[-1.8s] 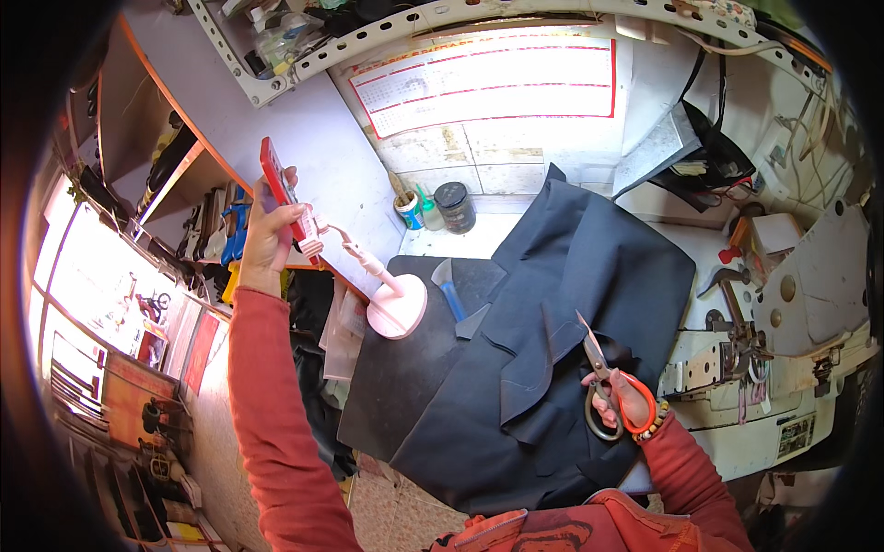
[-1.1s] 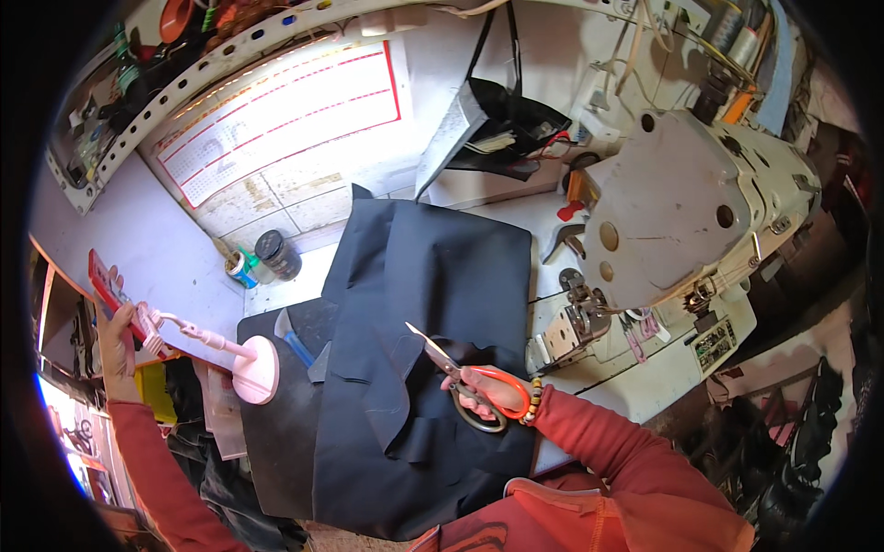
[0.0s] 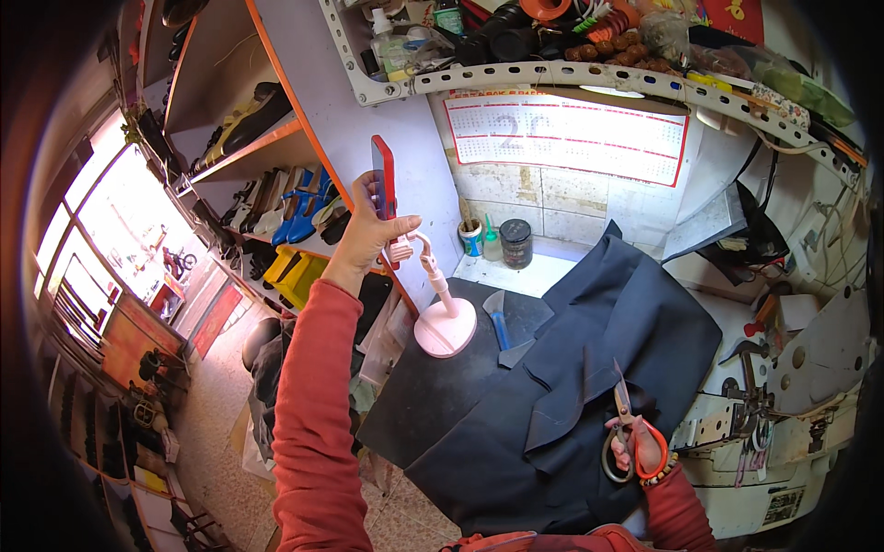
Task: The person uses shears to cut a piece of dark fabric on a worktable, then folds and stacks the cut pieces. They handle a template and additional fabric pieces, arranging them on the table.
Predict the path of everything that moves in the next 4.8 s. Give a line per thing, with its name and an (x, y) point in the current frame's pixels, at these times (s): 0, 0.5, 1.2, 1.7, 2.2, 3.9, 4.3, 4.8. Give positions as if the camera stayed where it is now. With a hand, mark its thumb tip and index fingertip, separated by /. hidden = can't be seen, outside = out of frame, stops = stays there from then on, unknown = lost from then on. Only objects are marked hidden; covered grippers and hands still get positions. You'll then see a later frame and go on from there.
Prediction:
orange-handled shears: (627, 421) (627, 420) (626, 421) (626, 421) (625, 421) (625, 420) (646, 417) (635, 411)
dark fabric piece with traced outlines: (557, 404) (557, 404) (557, 404) (557, 404) (557, 404) (557, 404) (584, 392) (605, 349)
left hand: (423, 221)/(380, 175) (423, 211)/(379, 173) (423, 212)/(382, 177) (410, 207)/(399, 168) (403, 214)/(406, 172) (584, 441)/(584, 418) (614, 412)/(619, 410) (619, 356)/(614, 329)
right hand: (644, 413)/(609, 426) (642, 414)/(610, 424) (642, 414)/(609, 424) (641, 414)/(609, 425) (640, 416)/(606, 426) (639, 414)/(607, 424) (656, 416)/(627, 418) (644, 413)/(616, 409)

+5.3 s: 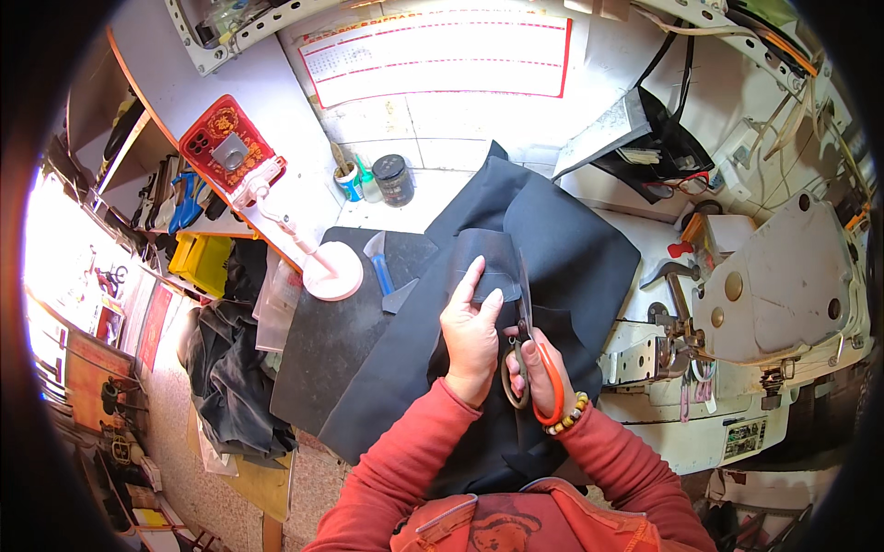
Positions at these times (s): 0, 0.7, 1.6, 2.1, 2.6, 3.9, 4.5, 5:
orange-handled shears: (528, 334) (534, 335) (537, 335) (527, 334) (536, 335) (513, 360) stops
dark fabric piece with traced outlines: (490, 279) (490, 274) (488, 260) (487, 262) (484, 258) (475, 275) (477, 286) (474, 293)
left hand: (500, 291)/(480, 257) (497, 295)/(482, 249) (488, 291)/(467, 225) (483, 299)/(472, 223) (477, 295)/(467, 219) (470, 300)/(443, 247) (473, 317)/(441, 244) (471, 337)/(446, 250)
right hand: (529, 339)/(508, 334) (537, 345)/(513, 336) (537, 347)/(520, 341) (534, 347)/(511, 341) (530, 348)/(520, 345) (505, 373)/(494, 365) (510, 373)/(499, 364) (512, 378)/(493, 363)

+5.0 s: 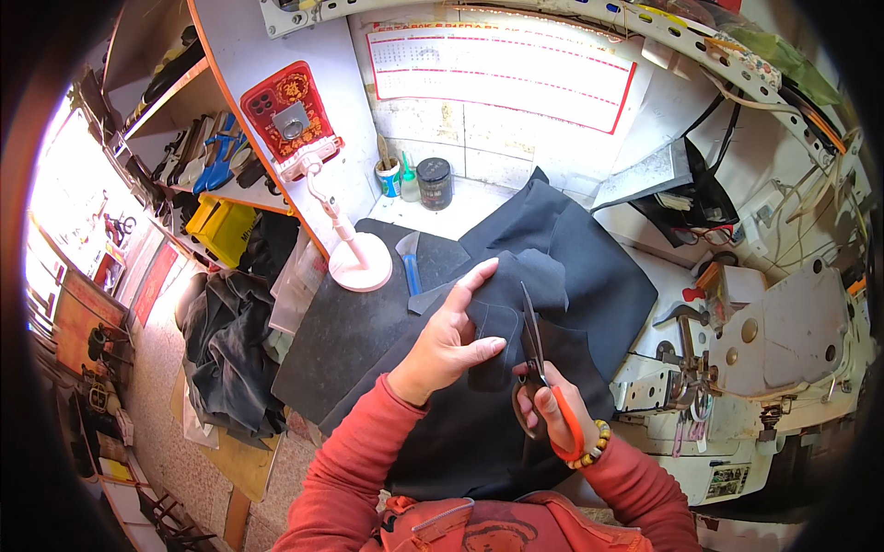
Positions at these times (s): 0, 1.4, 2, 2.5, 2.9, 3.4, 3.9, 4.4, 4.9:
orange-handled shears: (539, 373) (545, 387) (547, 387) (544, 395) (537, 391) (537, 400) (545, 406) (539, 408) (529, 417)
dark fabric piece with traced outlines: (508, 306) (501, 311) (498, 308) (499, 307) (505, 315) (505, 313) (504, 321) (499, 321) (485, 320)
left hand: (508, 348)/(493, 260) (491, 354)/(508, 285) (487, 350)/(505, 283) (487, 355)/(503, 284) (495, 368)/(513, 293) (492, 349)/(502, 294) (487, 359)/(510, 302) (488, 362)/(492, 287) (490, 362)/(461, 289)
right hand: (540, 391)/(516, 376) (533, 417)/(536, 387) (536, 422)/(534, 383) (529, 426)/(532, 396) (522, 419)/(520, 392) (527, 421)/(516, 405) (533, 431)/(526, 410) (522, 420)/(513, 408) (518, 427)/(495, 414)

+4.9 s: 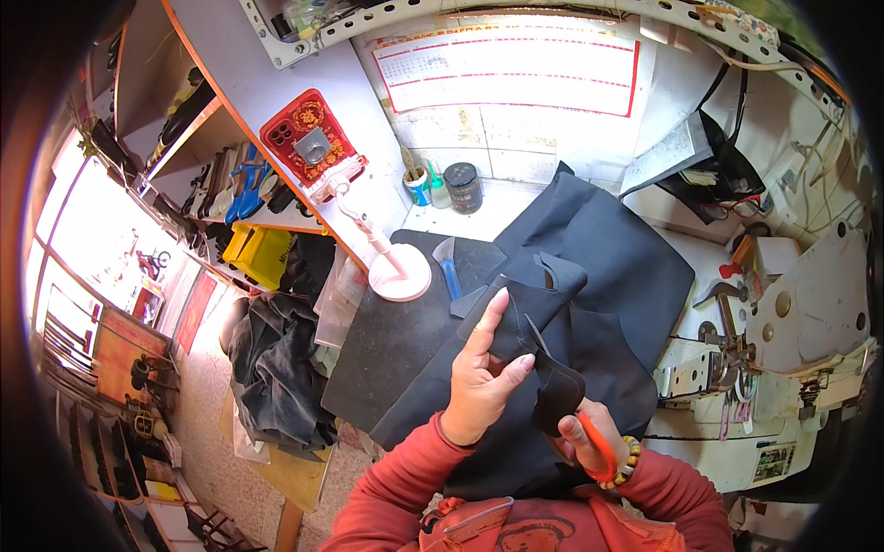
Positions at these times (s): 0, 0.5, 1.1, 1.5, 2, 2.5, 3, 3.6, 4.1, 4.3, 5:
orange-handled shears: (573, 410) (569, 415) (571, 399) (568, 399) (571, 402) (569, 397) (565, 397) (560, 401) (563, 409) (561, 409) (556, 401)
dark fabric piece with traced outlines: (524, 317) (524, 321) (527, 345) (522, 340) (515, 335) (517, 355) (509, 351) (500, 332) (491, 323) (493, 329) (495, 341)
left hand: (531, 358)/(497, 290) (541, 367)/(506, 296) (539, 378)/(512, 305) (523, 358)/(511, 308) (517, 371)/(499, 306) (512, 379)/(511, 319) (510, 384)/(496, 306) (508, 356)/(492, 298) (491, 364)/(479, 292) (488, 371)/(487, 295) (491, 386)/(498, 302)
right hand: (562, 421)/(540, 410) (548, 424)/(540, 404) (550, 418)/(543, 406) (544, 419)/(543, 391) (548, 418)/(541, 390) (551, 419)/(545, 401) (555, 419)/(546, 399) (547, 425)/(543, 394) (546, 436)/(546, 410) (545, 436)/(545, 403) (545, 428)/(538, 397)

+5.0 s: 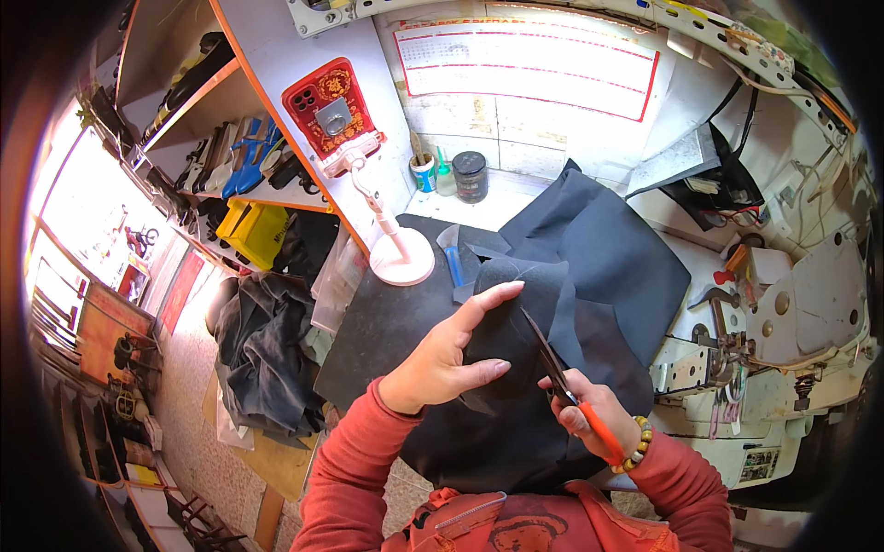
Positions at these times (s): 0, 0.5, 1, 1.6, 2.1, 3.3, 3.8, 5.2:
orange-handled shears: (565, 389) (573, 400) (569, 400) (574, 400) (565, 407) (552, 407) (558, 398) (532, 408)
dark fabric piece with traced outlines: (511, 326) (513, 339) (529, 330) (523, 309) (512, 306) (512, 329) (526, 336) (499, 331)
left hand: (505, 371)/(515, 287) (500, 357)/(509, 301) (517, 380)/(541, 298) (503, 347)/(517, 287) (516, 350)/(500, 289) (521, 363)/(499, 303) (536, 359)/(519, 312) (443, 312)/(442, 278)
right hand: (557, 415)/(544, 385) (557, 432)/(558, 401) (557, 432)/(558, 400) (556, 426)/(551, 396) (558, 429)/(538, 415) (531, 426)/(526, 408) (538, 416)/(532, 385) (510, 426)/(515, 382)

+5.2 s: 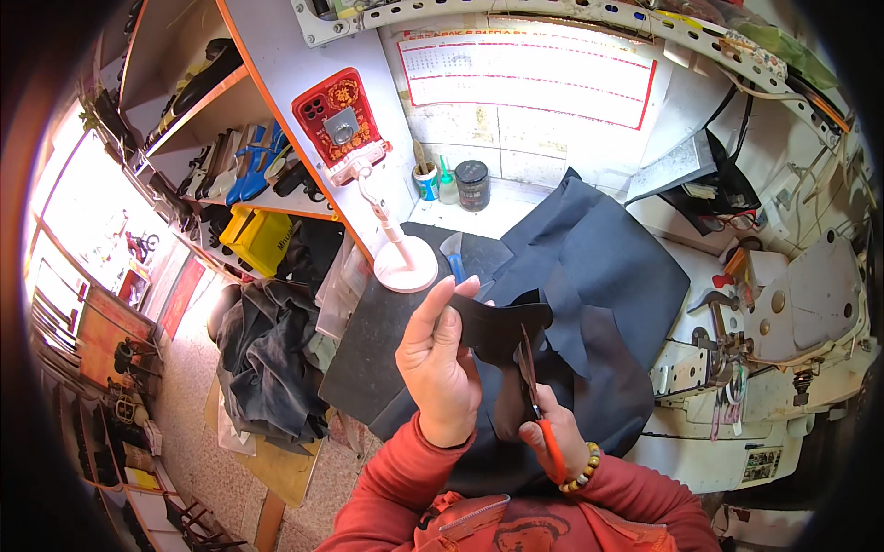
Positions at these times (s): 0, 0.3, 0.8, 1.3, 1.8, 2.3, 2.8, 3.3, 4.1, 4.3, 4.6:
orange-handled shears: (536, 410) (535, 408) (546, 404) (552, 404) (554, 400) (552, 401) (552, 398) (557, 399) (554, 400) stops
dark fabric piece with traced outlines: (504, 334) (504, 334) (517, 319) (509, 307) (507, 307) (505, 306) (515, 318) (512, 308) (509, 311) stops
left hand: (450, 316)/(449, 283) (455, 310)/(454, 277) (501, 325)/(488, 293) (512, 328)/(470, 259) (514, 338)/(466, 255) (501, 330)/(467, 256) (497, 318)/(494, 273) (513, 356)/(497, 276) (506, 356)/(490, 279) (503, 356)/(486, 283) (523, 355)/(485, 281)
right hand: (515, 428)/(519, 385) (515, 429)/(516, 387) (527, 428)/(523, 388) (537, 436)/(522, 373) (552, 432)/(522, 383) (542, 435)/(524, 382) (551, 428)/(523, 387) (552, 431)/(528, 377) (545, 429)/(528, 388) (544, 426)/(530, 391) (545, 425)/(520, 404)

